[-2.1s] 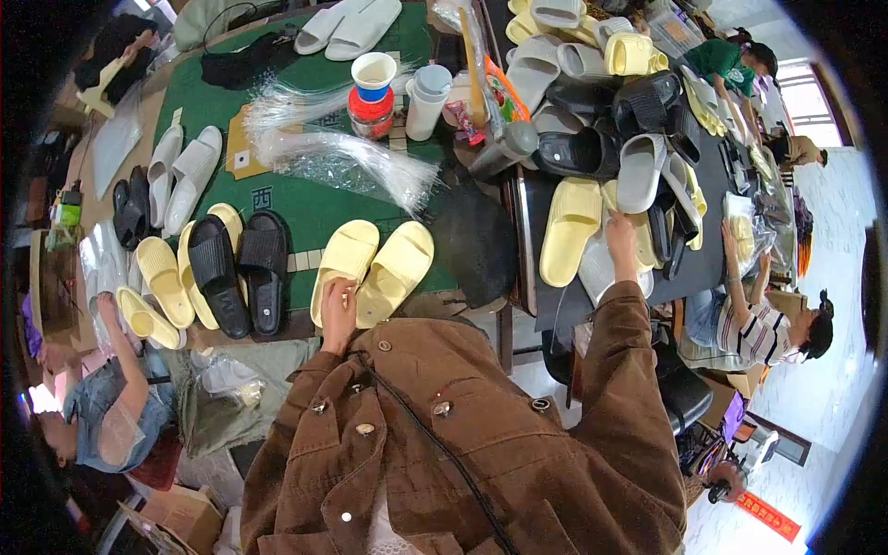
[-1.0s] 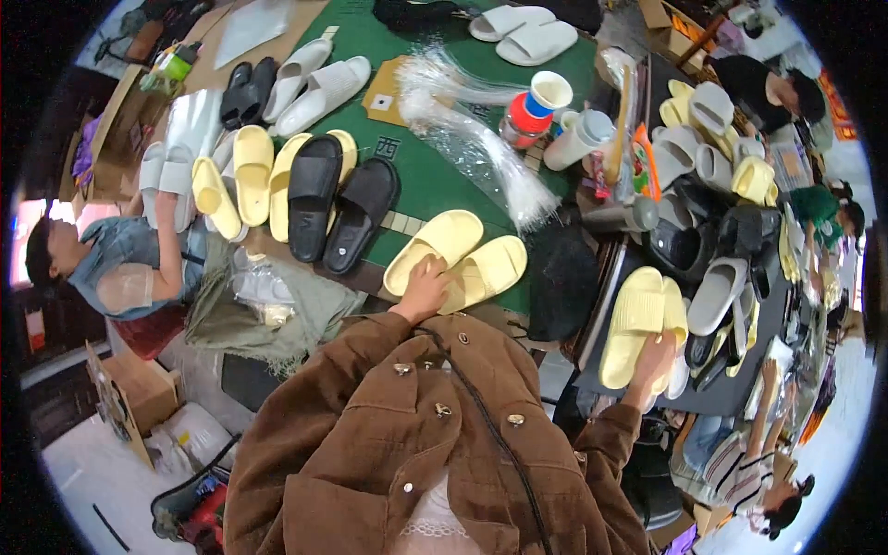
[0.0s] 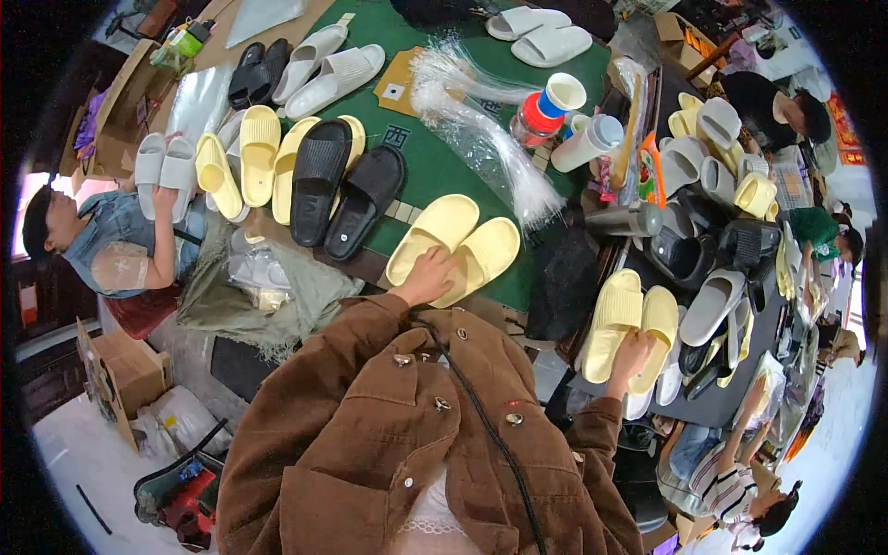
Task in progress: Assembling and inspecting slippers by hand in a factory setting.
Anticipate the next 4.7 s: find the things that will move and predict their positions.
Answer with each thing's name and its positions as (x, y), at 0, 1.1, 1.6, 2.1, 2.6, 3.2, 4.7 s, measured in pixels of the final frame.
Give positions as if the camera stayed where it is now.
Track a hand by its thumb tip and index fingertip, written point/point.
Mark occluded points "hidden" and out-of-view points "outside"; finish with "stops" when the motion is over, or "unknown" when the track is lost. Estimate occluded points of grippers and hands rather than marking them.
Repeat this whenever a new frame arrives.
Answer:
yellow slipper: (431, 236) (253, 133) (264, 122) stops
yellow slipper: (479, 259) (295, 146) (297, 134) stops
yellow slipper: (612, 323) (611, 321) (568, 311) (472, 215) (443, 212) (437, 229) (439, 226)
yellow slipper: (655, 333) (655, 331) (613, 295) (508, 239) (483, 237) (477, 250) (482, 247)
left hand: (450, 285)/(460, 266) (265, 147)/(262, 138) (349, 204)/(351, 188) (420, 236)/(417, 214) (423, 232)/(417, 200) (426, 247)/(434, 210) (455, 275)/(461, 261)
right hand: (635, 329)/(637, 335) (635, 330)/(637, 332) (604, 324)/(605, 317) (503, 238)/(497, 235) (510, 249)/(524, 228) (508, 269)/(511, 245) (507, 254)/(498, 247)

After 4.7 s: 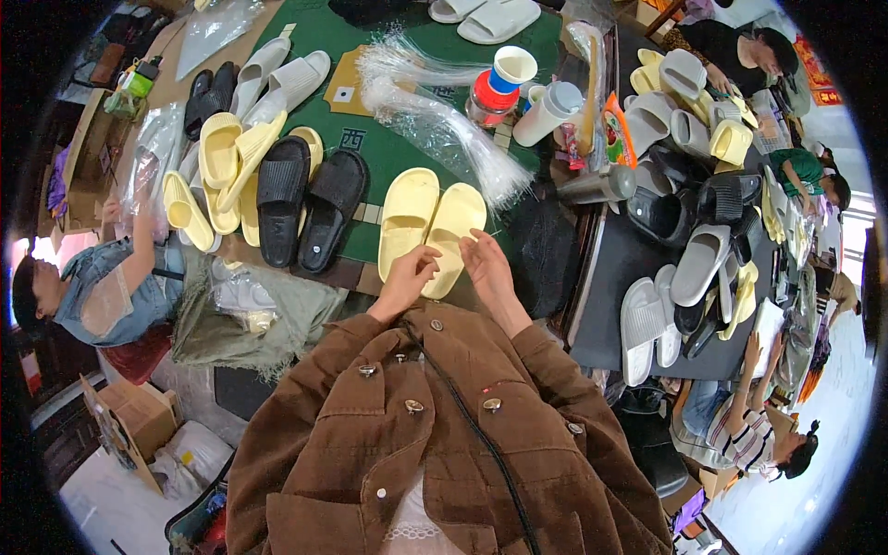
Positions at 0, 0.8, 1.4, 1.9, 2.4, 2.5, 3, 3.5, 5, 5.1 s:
thin clear plastic tie: (452, 243) (432, 271) (431, 264) (434, 262) (436, 252) (437, 248) (455, 230) (454, 202) (438, 196) (444, 196)
left hand: (432, 268)/(436, 253) (413, 285)/(414, 279) (411, 268)/(405, 256) (423, 290)/(439, 266) (433, 268)/(433, 258) (436, 265)/(435, 255) (437, 261)/(438, 240) (434, 258)/(439, 240) (421, 225)/(428, 229) (420, 226)/(426, 229)
right hand: (483, 239)/(472, 233) (455, 268)/(446, 265) (447, 262)/(446, 247) (452, 243)/(444, 233) (443, 250)/(446, 235) (442, 257)/(442, 243) (478, 229)/(471, 223) (463, 197)/(460, 191) (449, 193)/(448, 185) (449, 193)/(448, 189)

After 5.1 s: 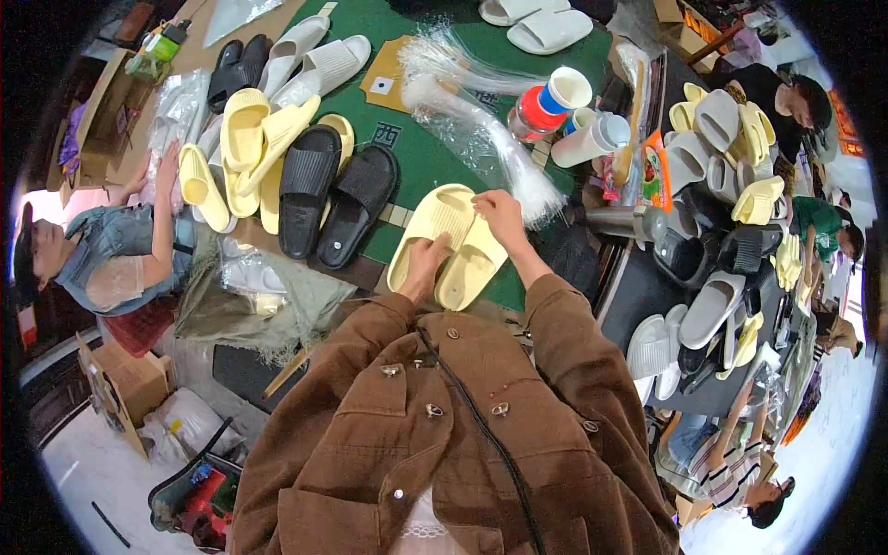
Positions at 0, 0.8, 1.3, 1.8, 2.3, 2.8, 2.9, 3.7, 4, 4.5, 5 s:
thin clear plastic tie: (470, 205) (444, 209) (457, 222) (467, 240) (469, 241) (463, 247) (464, 249) (467, 255) (465, 260) (466, 245) hidden
left hand: (443, 234)/(448, 237) (430, 240)/(429, 244) (449, 231)/(455, 216) (462, 251)/(461, 237) (458, 249)/(459, 241) (454, 248)/(455, 243) (456, 249)/(457, 245) (460, 262)/(464, 249) (462, 261)/(459, 254) (461, 263)/(460, 252) (450, 263)/(459, 248)
right hand: (476, 204)/(475, 199) (453, 203)/(447, 201) (466, 227)/(456, 224) (479, 240)/(469, 234) (480, 245)/(476, 240) (470, 257)/(469, 253) (469, 258)/(469, 254) (469, 264)/(469, 259) (470, 264)/(473, 259) (472, 254)/(475, 253) (542, 249)/(538, 251)

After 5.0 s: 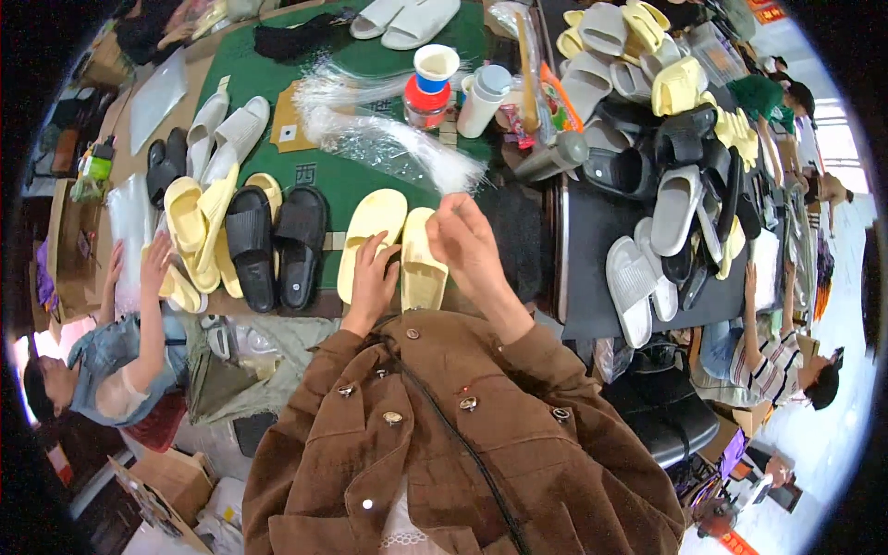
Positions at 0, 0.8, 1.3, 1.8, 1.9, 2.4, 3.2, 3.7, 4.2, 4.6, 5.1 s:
yellow slipper: (370, 240) (370, 240) (370, 240) (370, 240) (370, 240) (361, 237) (207, 238) (205, 244) stops
yellow slipper: (423, 261) (423, 261) (423, 261) (423, 261) (423, 261) (415, 253) (249, 234) (247, 235) (250, 241) stops
light grey slipper: (630, 287) (630, 287) (596, 276) (587, 275) (587, 275) (587, 275) (587, 272) (585, 273) (525, 246) (412, 205) (363, 244)
light grey slipper: (659, 271) (655, 269) (635, 271) (634, 268) (634, 267) (634, 268) (633, 267) (632, 266) (577, 205) (460, 202) (424, 239)
left hand: (395, 265)/(397, 248) (394, 284)/(396, 266) (400, 299)/(403, 280) (407, 280)/(413, 261) (406, 276)/(411, 258) (403, 266)/(398, 257) (241, 248)/(235, 241) (261, 248)/(239, 232) (306, 255)/(298, 235) (344, 265)/(340, 246) (368, 280)/(355, 258)
right hand: (447, 211)/(445, 215) (648, 295)/(662, 286) (623, 280)/(625, 284) (615, 278)/(620, 282) (615, 277)/(618, 283) (616, 277)/(617, 288) (613, 277)/(615, 282) (615, 277)/(618, 284) (565, 255)/(569, 240) (458, 219)/(452, 206) (423, 260)/(418, 250)

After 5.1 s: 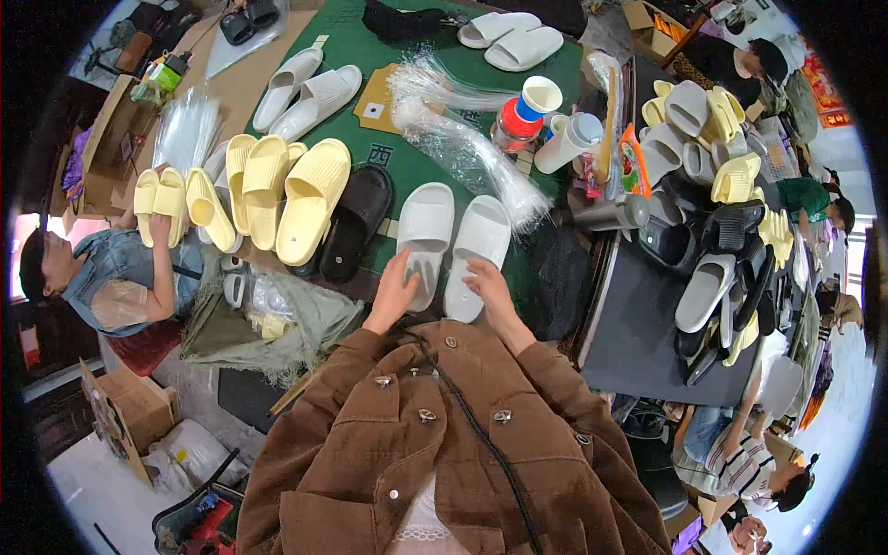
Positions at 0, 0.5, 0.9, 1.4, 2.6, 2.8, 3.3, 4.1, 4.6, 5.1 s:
thin clear plastic tie: hidden (470, 266) (541, 246) (546, 252) (457, 268) (457, 266) (452, 259) (485, 253) (491, 234) (491, 240)
left hand: (414, 275)/(407, 250) (477, 289)/(480, 280) (449, 281)/(454, 277) (407, 273)/(408, 269) (457, 271)/(442, 243) (456, 270)/(445, 247) (454, 258)/(442, 252) (449, 259)/(447, 246) (454, 267)/(458, 243) (454, 263)/(455, 239)
right hand: (471, 273)/(468, 262) (482, 262)/(474, 257) (539, 253)/(537, 246) (544, 263)/(541, 260) (464, 270)/(463, 254) (463, 267)/(462, 252) (454, 269)/(461, 254) (503, 252)/(494, 245) (494, 234)/(495, 236) (491, 241)/(490, 242)

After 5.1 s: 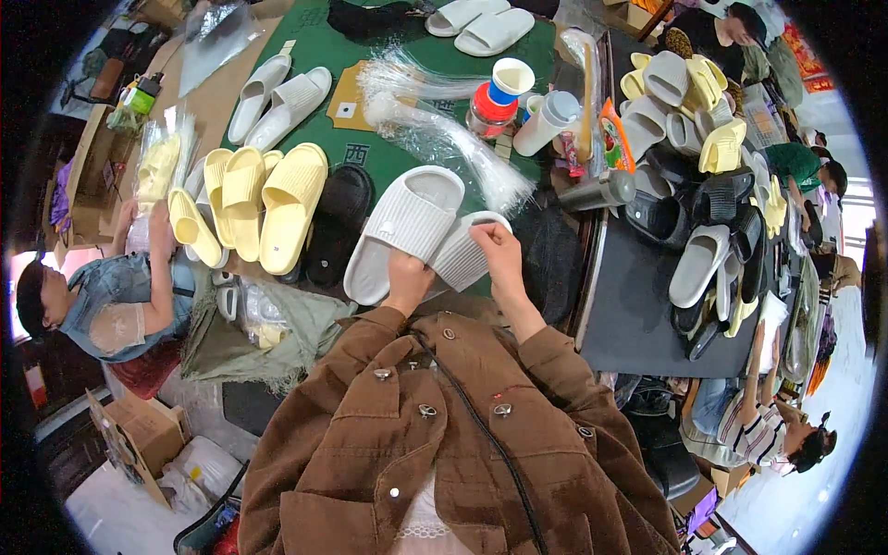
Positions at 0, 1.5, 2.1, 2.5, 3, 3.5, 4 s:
light grey slipper: (465, 254) (447, 273) (455, 282) stops
thin clear plastic tie: (473, 229) (480, 230) (468, 237) (479, 247) (471, 252) (468, 250) (469, 243)
left hand: (438, 256)/(437, 232) (417, 264)/(416, 236) (463, 244)/(471, 231) (475, 252)/(474, 250) (462, 259)/(462, 255) (461, 261)/(463, 258) (469, 262)/(470, 257)
right hand: (474, 230)/(472, 232) (495, 225)/(485, 222) (476, 241)/(469, 241) (486, 246)/(480, 241) (485, 257)/(482, 249) (478, 256)/(476, 247) (474, 256)/(475, 239)

